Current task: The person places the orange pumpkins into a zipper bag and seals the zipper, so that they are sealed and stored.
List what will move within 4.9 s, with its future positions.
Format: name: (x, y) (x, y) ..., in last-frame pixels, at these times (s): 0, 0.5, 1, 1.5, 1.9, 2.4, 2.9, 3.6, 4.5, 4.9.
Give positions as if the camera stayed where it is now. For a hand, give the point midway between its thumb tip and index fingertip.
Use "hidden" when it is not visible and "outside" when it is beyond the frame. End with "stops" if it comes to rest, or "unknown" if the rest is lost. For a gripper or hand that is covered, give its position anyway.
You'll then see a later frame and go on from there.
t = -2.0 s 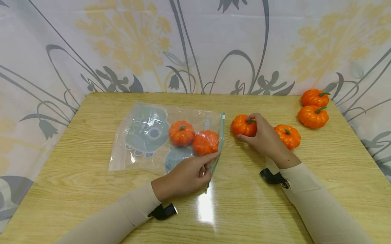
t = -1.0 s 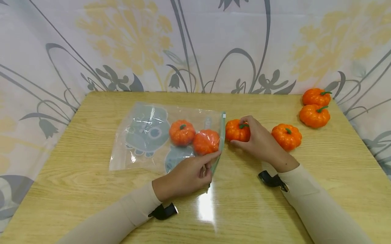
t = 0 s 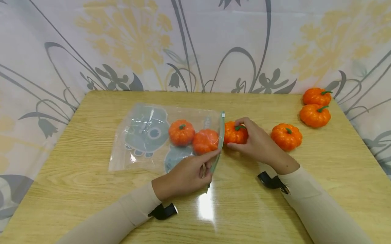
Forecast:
small orange pumpkin: (235, 134) (233, 136) (229, 137) (224, 138) (222, 139) (218, 138) (217, 138) (214, 137) (211, 135) (209, 135)
right hand: (233, 135) (230, 137) (228, 138) (227, 138) (228, 138) (226, 138) (225, 139) (228, 138) (226, 138) (224, 138)

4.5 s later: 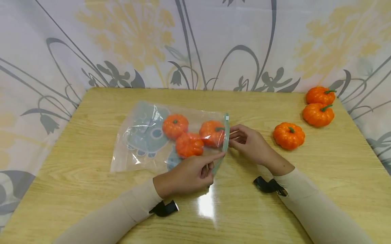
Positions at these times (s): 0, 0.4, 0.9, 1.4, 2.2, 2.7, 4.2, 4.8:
right hand: (228, 137) (226, 137) (225, 138) (230, 137) (241, 140) (256, 128) (273, 121) (276, 126)

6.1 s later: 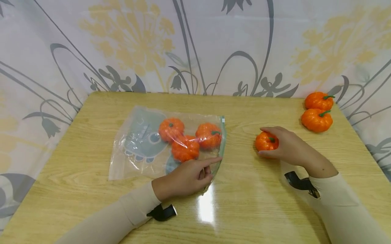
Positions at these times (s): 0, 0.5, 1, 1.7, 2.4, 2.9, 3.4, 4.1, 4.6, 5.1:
small orange pumpkin: (269, 143) (260, 145) (253, 147) (241, 151) (235, 153) (233, 152) (234, 151) (230, 154) (227, 156) (225, 157)
right hand: (259, 141) (254, 143) (248, 145) (238, 149) (233, 153) (231, 152) (232, 151) (228, 153) (226, 155) (226, 156)

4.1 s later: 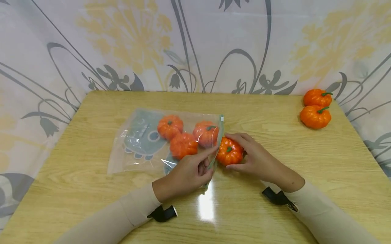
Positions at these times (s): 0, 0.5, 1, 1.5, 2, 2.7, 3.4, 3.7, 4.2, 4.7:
small orange pumpkin: (229, 152) (226, 154) (224, 155) (222, 154) (223, 153) (221, 149) (218, 147) (215, 146) (210, 146) (207, 146)
left hand: (218, 158) (218, 158) (221, 160) (220, 160) (220, 162) stops

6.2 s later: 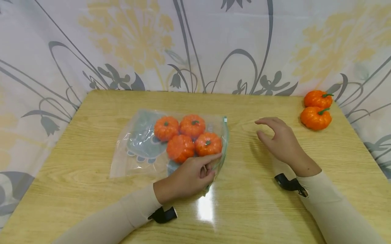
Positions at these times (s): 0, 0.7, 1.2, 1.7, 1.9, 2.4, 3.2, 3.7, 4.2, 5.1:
small orange pumpkin: (316, 118) (316, 118) (316, 118) (315, 117) (315, 117) (315, 117) (312, 118) (307, 119) (304, 120) (294, 121)
right hand: (257, 127) (277, 117) (296, 110) (306, 110) (312, 109) (317, 109) (311, 115) (305, 118) (300, 119) (292, 120)

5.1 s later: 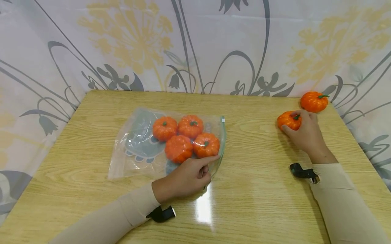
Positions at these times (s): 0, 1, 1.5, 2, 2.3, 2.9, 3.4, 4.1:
small orange pumpkin: (290, 122) (277, 124) (268, 126) (263, 126) (254, 131) (241, 139) (237, 142) (235, 144)
right hand: (289, 120) (277, 120) (268, 122) (262, 124) (253, 129) (240, 138) (237, 142) (232, 145)

